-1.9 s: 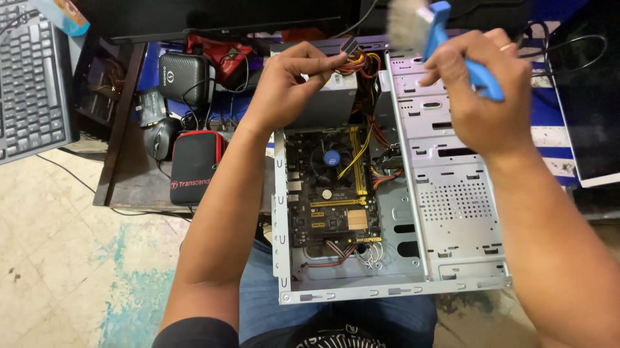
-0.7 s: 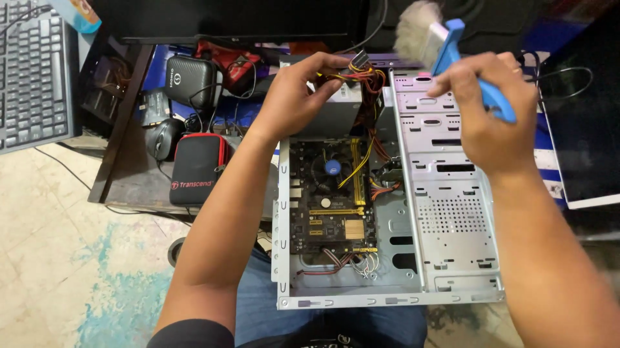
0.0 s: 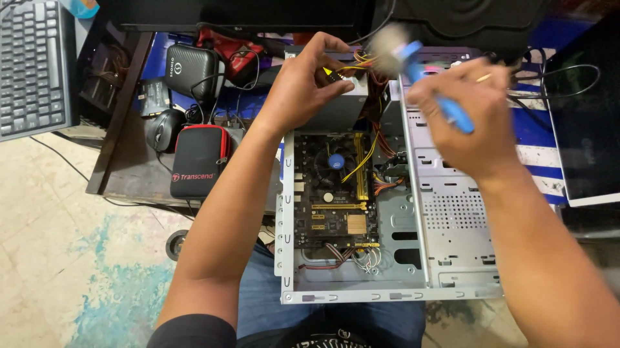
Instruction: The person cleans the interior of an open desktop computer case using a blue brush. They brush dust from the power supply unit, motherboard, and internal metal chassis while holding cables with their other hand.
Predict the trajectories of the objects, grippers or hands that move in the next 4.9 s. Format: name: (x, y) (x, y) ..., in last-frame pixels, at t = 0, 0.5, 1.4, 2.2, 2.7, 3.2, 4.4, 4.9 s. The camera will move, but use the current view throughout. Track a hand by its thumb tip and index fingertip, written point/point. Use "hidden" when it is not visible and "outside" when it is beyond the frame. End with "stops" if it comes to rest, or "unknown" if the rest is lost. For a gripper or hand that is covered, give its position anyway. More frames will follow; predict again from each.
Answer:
blue-handled brush: (418, 75) (448, 66) (429, 84) (461, 51) (474, 40) (446, 49) (427, 83) (427, 83)
bundle of multicolored power cables: (356, 66) (365, 67) (354, 83) (367, 61) (363, 70) (364, 66) stops
yellow and black power cable: (361, 161) (361, 161) (361, 161) (361, 161) (361, 161) (361, 161) (361, 161) (351, 176)
left hand: (352, 87)/(346, 55) (349, 81)/(342, 67) (352, 91)/(343, 92) (346, 67)/(342, 58) (354, 96)/(358, 76) (350, 73)/(353, 71) (349, 105)/(353, 74) (357, 110)/(354, 83)
right hand: (412, 95)/(411, 99) (447, 73)/(433, 89) (437, 95)/(422, 115) (460, 66)/(443, 84) (470, 69)/(454, 68) (443, 90)/(428, 72) (364, 172)/(366, 166) (363, 206)/(364, 192)

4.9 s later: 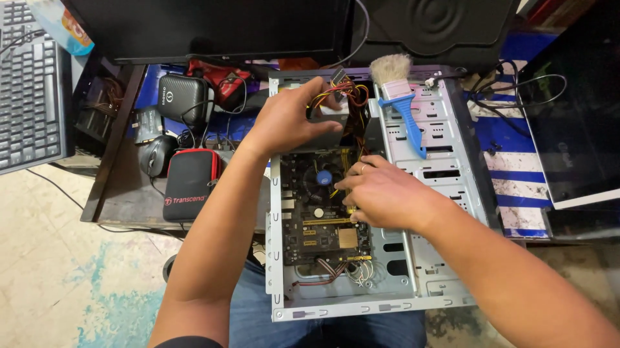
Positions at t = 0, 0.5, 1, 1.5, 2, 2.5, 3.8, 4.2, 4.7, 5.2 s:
blue-handled brush: (401, 103) (401, 103) (401, 103) (401, 103) (401, 103) (401, 103) (403, 101) (420, 68) (429, 78) (374, 159)
yellow and black power cable: (336, 191) (337, 193) (347, 155) (346, 158) (348, 155) (349, 146) (342, 116) (340, 105) (342, 108) (341, 110)
left hand: (337, 129)/(333, 105) (332, 130)/(328, 112) (340, 127)/(339, 103) (344, 128)/(344, 95) (340, 113)/(328, 70) (341, 140)/(348, 131) (337, 112)/(328, 108) stops
right hand: (351, 220)/(351, 206) (342, 218)/(348, 207) (351, 190)/(343, 160) (353, 192)/(346, 163) (355, 190)/(347, 162) (359, 179)/(351, 154) (411, 130)/(416, 114) (434, 98)/(421, 93) (421, 102)/(433, 92) (380, 166)/(372, 164)

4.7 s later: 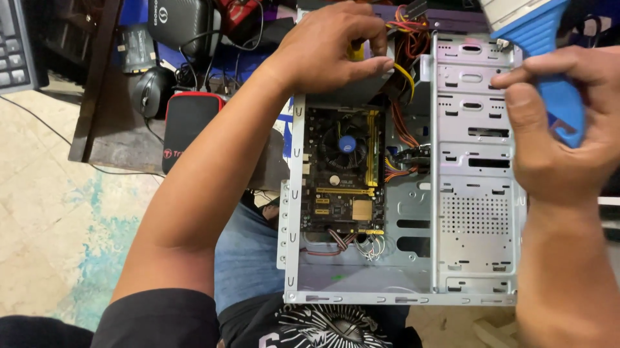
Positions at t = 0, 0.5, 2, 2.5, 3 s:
blue-handled brush: (542, 48) (429, 145) (340, 118) (342, 112) (352, 114)
bundle of multicolored power cables: (407, 29) (407, 36) hidden hidden (404, 71)
right hand: (514, 80)/(538, 68) (434, 153)/(422, 147) (330, 128)/(325, 112) (330, 115)/(327, 110) (341, 124)/(331, 106)

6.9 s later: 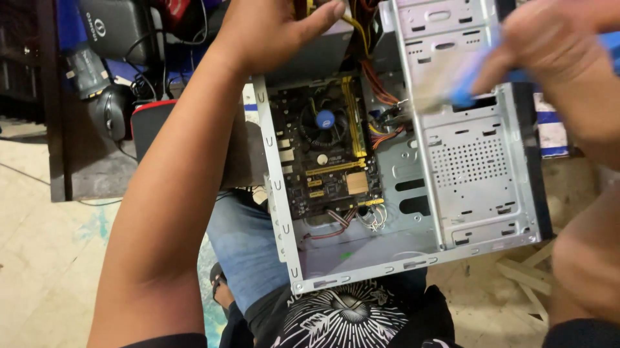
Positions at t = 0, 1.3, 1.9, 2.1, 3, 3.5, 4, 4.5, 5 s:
blue-handled brush: (484, 75) (503, 40) (538, 35) (592, 120) outside (588, 237) outside outside outside
bundle of multicolored power cables: (360, 10) outside outside outside outside outside stops
left hand: (336, 9)/(310, 13) (333, 13)/(315, 23) (332, 12)/(313, 19) (333, 12)/(316, 18) (331, 17)/(320, 18) (331, 18)/(319, 23) (331, 14)/(312, 23) stops
right hand: (494, 63)/(486, 41) outside/(528, 21) outside/(531, 58) (611, 52)/(591, 121) outside (554, 239)/(539, 217) outside outside outside

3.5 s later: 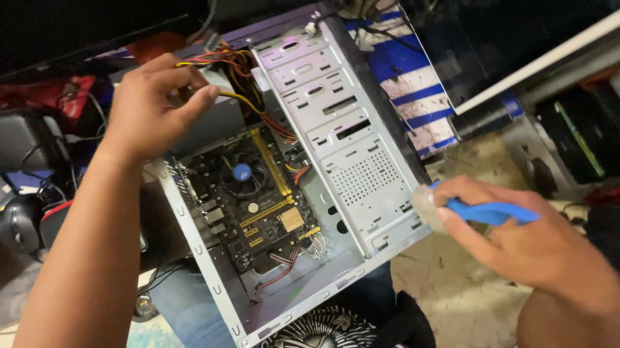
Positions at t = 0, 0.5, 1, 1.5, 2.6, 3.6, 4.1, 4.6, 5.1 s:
blue-handled brush: (465, 209) (383, 41) outside (301, 35) (303, 52) outside outside outside outside
right hand: (443, 218)/(430, 204) (353, 53)/(347, 29) (324, 1)/outside (283, 30)/(274, 17) (284, 51)/(275, 48) outside outside outside outside

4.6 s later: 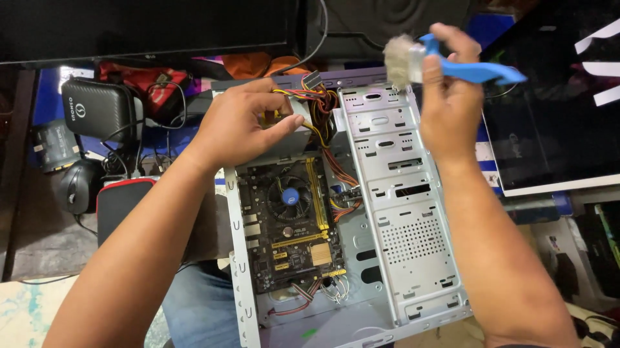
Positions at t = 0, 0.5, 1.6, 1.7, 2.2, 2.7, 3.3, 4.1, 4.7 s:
blue-handled brush: (448, 67) (488, 69) (407, 106) (429, 97) (454, 104) (506, 96) (451, 93) (413, 105) (407, 118)
right hand: (427, 59)/(428, 36) (479, 55)/(479, 28) (382, 103)/(374, 83) (398, 91)/(395, 74) (429, 87)/(424, 67) (477, 76)/(478, 51) (424, 84)/(429, 101) (389, 100)/(404, 118) (374, 111)/(372, 103)

